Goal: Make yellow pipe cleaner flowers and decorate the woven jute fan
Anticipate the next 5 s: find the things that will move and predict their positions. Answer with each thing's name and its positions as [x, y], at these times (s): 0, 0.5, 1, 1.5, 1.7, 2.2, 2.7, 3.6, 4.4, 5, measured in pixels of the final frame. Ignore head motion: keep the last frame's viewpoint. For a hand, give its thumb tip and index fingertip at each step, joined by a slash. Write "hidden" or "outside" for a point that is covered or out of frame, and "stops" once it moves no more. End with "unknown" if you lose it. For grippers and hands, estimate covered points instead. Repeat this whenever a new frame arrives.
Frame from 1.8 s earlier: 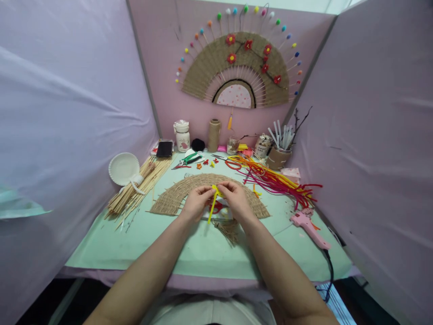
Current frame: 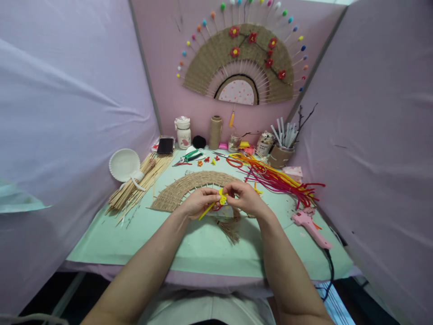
right hand: [227, 198]/[224, 197] [227, 197]/[222, 197] [227, 195]/[221, 194] [223, 194]/[219, 194] [223, 194]/[220, 196] [224, 191]/[224, 195] [224, 190]/[223, 194] [223, 192]/[221, 195] [224, 191]/[223, 193] [222, 189]/[221, 192]

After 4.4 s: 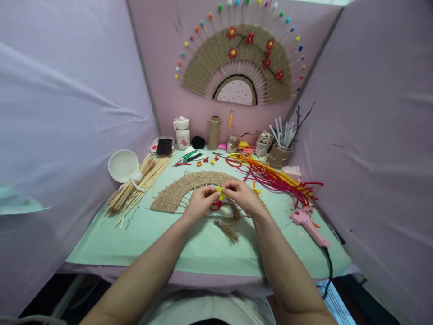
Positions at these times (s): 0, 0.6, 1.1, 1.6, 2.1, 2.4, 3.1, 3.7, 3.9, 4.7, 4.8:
yellow pipe cleaner flower: [220, 191] [218, 192] [217, 190] [213, 187] [213, 187] [212, 185] [216, 190] [215, 191] [214, 192] [213, 188] [214, 188]
left hand: [221, 193]/[220, 196] [220, 193]/[219, 196] [219, 192]/[218, 194] [216, 187]/[214, 189] [217, 188]/[215, 188] [215, 185]/[212, 185] [218, 189]/[214, 189] [217, 189]/[215, 191] [218, 193]/[214, 190] [217, 189]/[211, 186] [217, 189]/[212, 186]

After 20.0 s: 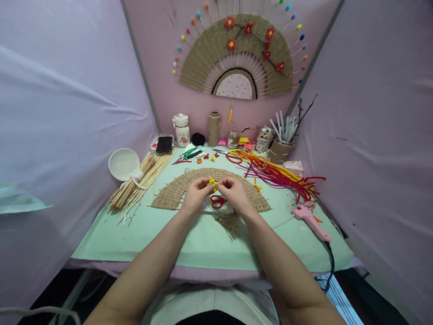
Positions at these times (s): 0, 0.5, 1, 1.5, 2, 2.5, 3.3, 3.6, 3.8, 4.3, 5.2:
bunch of red and yellow pipe cleaners: [275, 172] [275, 172] [275, 172] [275, 172] [275, 172] [275, 172] [275, 172] [275, 172] [275, 172] [253, 148] [275, 158]
left hand: [217, 184]/[214, 182] [216, 185]/[212, 184] [213, 183]/[209, 182] [215, 185]/[213, 184] [214, 182]/[213, 182] [217, 185]/[214, 183] [212, 185]/[212, 185] [210, 191]/[214, 191] [210, 191]/[214, 193] [208, 188]/[214, 187] [210, 187]/[214, 187]
right hand: [219, 186]/[218, 188] [217, 187]/[217, 188] [218, 183]/[217, 183] [216, 186]/[217, 188] [219, 179]/[218, 186] [220, 178]/[219, 183] [243, 153]/[243, 155] [249, 142]/[250, 146] [255, 144]/[255, 147] [248, 159]/[251, 153] [254, 175]/[247, 169]

